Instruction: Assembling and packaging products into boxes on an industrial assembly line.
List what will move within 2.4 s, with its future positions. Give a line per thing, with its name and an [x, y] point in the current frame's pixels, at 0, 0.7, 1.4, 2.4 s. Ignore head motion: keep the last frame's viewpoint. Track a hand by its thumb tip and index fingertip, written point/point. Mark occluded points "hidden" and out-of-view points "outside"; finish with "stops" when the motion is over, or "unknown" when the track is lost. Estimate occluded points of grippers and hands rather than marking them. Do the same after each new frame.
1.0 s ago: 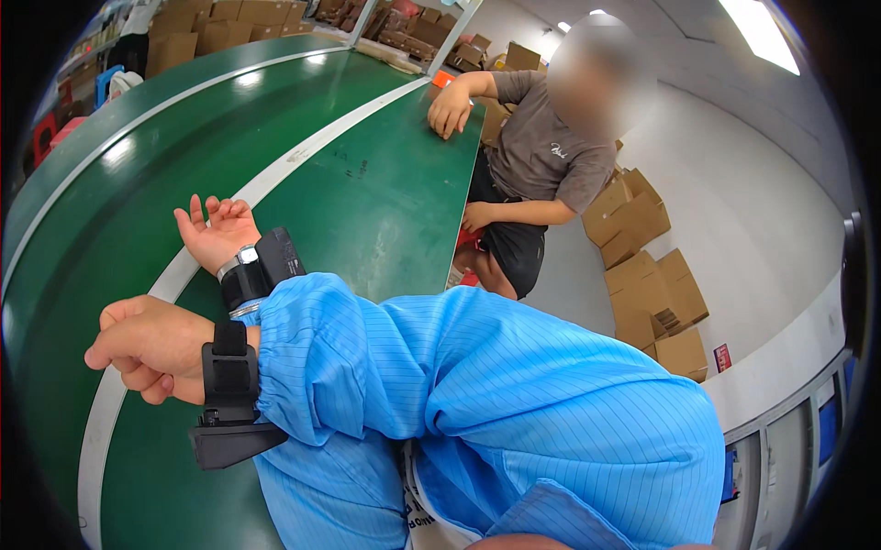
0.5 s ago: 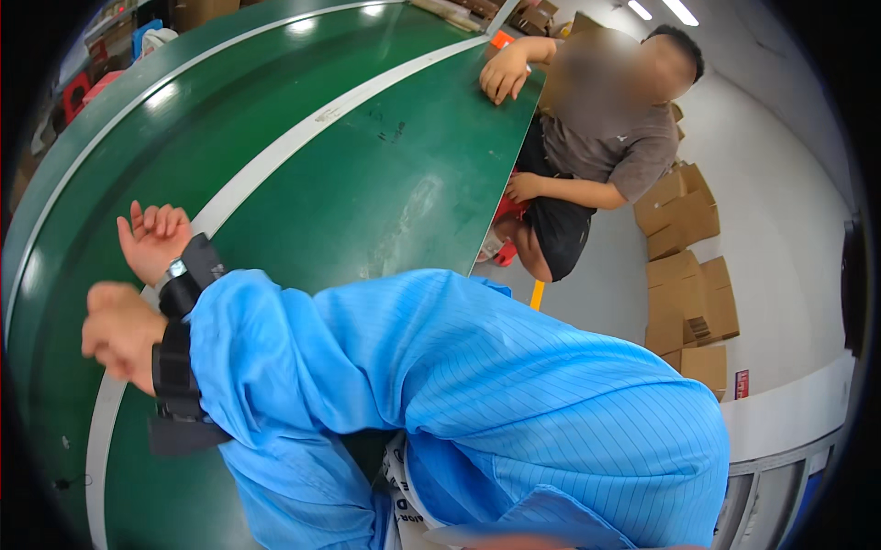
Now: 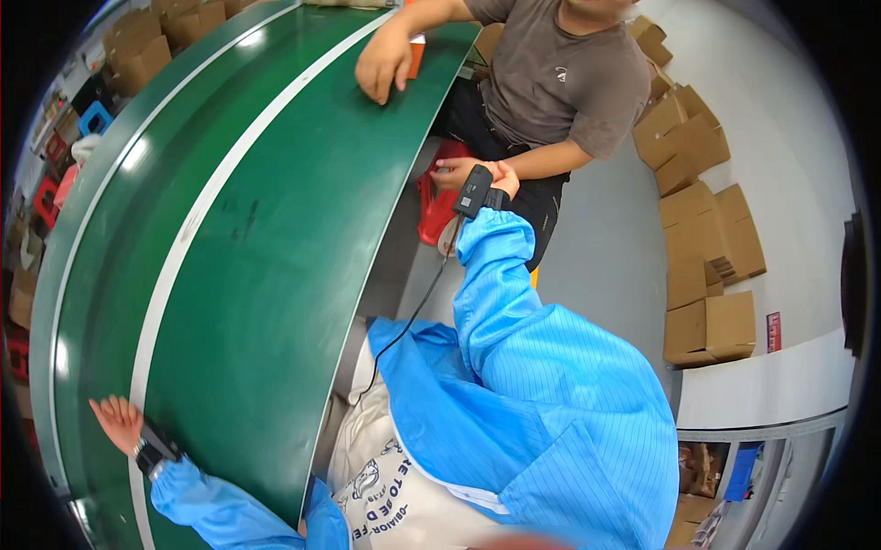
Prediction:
left hand: [93, 398]/[110, 416] [300, 480]/[240, 476] [144, 411]/[161, 373] [131, 372]/[153, 399]
right hand: [491, 126]/[497, 145] outside/[442, 13] [206, 225]/[224, 234] [517, 155]/[519, 167]

